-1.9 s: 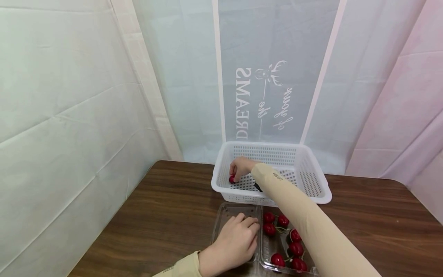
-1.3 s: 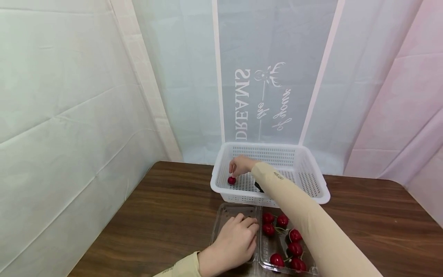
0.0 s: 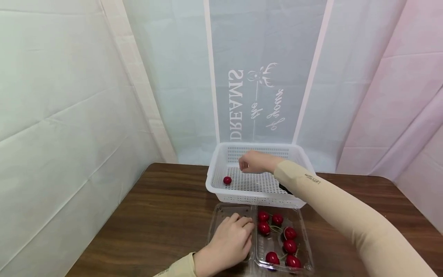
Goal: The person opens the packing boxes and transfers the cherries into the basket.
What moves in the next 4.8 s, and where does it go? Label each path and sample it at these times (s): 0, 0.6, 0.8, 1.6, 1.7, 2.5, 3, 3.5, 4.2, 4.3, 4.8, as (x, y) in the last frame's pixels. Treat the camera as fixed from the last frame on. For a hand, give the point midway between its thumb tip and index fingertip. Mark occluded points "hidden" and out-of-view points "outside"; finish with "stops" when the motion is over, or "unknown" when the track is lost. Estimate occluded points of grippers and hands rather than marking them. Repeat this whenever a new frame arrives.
right hand: (247, 173) (256, 180) (260, 182) (274, 195) (275, 197) (280, 218) (284, 229) (288, 242) (291, 247) (291, 248) (289, 245)

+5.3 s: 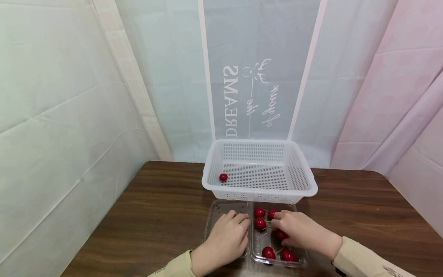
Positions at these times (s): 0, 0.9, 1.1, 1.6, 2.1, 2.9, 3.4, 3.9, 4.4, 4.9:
red cherry: (282, 234) (279, 230) (278, 228) (275, 219) (274, 213) (271, 199) (270, 187) (266, 176) (262, 167) (259, 162)
right hand: (283, 241) (279, 237) (278, 235) (276, 226) (275, 221) (272, 204) (271, 191) (268, 180) (264, 171) (260, 167)

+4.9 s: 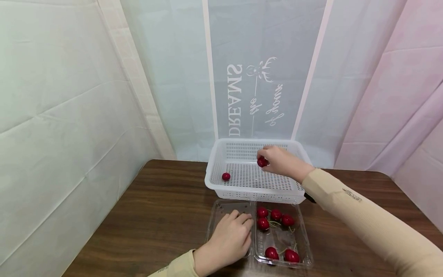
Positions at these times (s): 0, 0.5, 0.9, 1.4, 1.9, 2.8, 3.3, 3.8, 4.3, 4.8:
red cherry: (262, 162) (258, 159) (252, 160) (248, 160) (243, 160) (237, 167) (235, 171) (234, 174) stops
right hand: (264, 166) (260, 163) (255, 165) (251, 165) (247, 164) (241, 173) (240, 176) (239, 179) stops

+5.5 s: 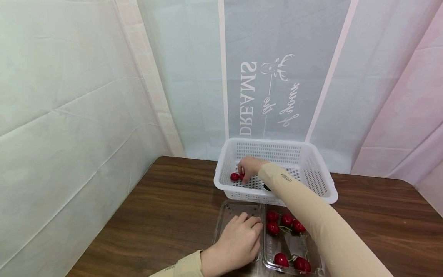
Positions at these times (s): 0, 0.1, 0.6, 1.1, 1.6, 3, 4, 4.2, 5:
right hand: (246, 181) (246, 181) (244, 179) (248, 170) (259, 166) (278, 178) (286, 200) (288, 204) (288, 232)

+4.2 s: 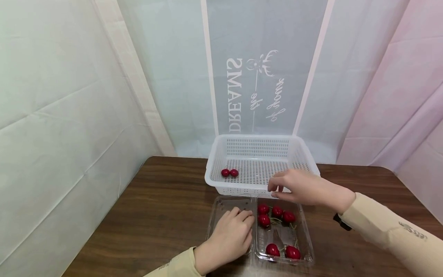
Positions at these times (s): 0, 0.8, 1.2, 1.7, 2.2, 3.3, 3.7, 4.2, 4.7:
red cherry: (273, 250) (273, 250) (273, 250) (273, 250) (271, 249) (272, 248) (271, 246) (270, 242) (271, 241)
right hand: (276, 196) (276, 223) (277, 233) (278, 246) (276, 251) (273, 252) (274, 250) (273, 247) (271, 248)

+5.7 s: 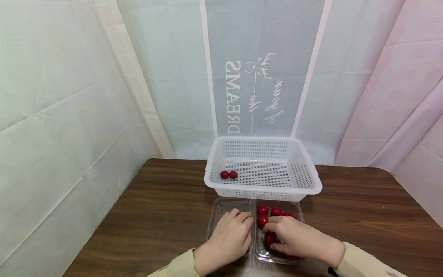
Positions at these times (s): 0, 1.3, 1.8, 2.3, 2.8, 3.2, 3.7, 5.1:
red cherry: (271, 238) (273, 223) (275, 215) (274, 206) (272, 199) (269, 195) (265, 186) (257, 170)
right hand: (271, 243) (275, 226) (277, 219) (274, 210) (271, 203) (269, 198) (264, 189) (257, 174)

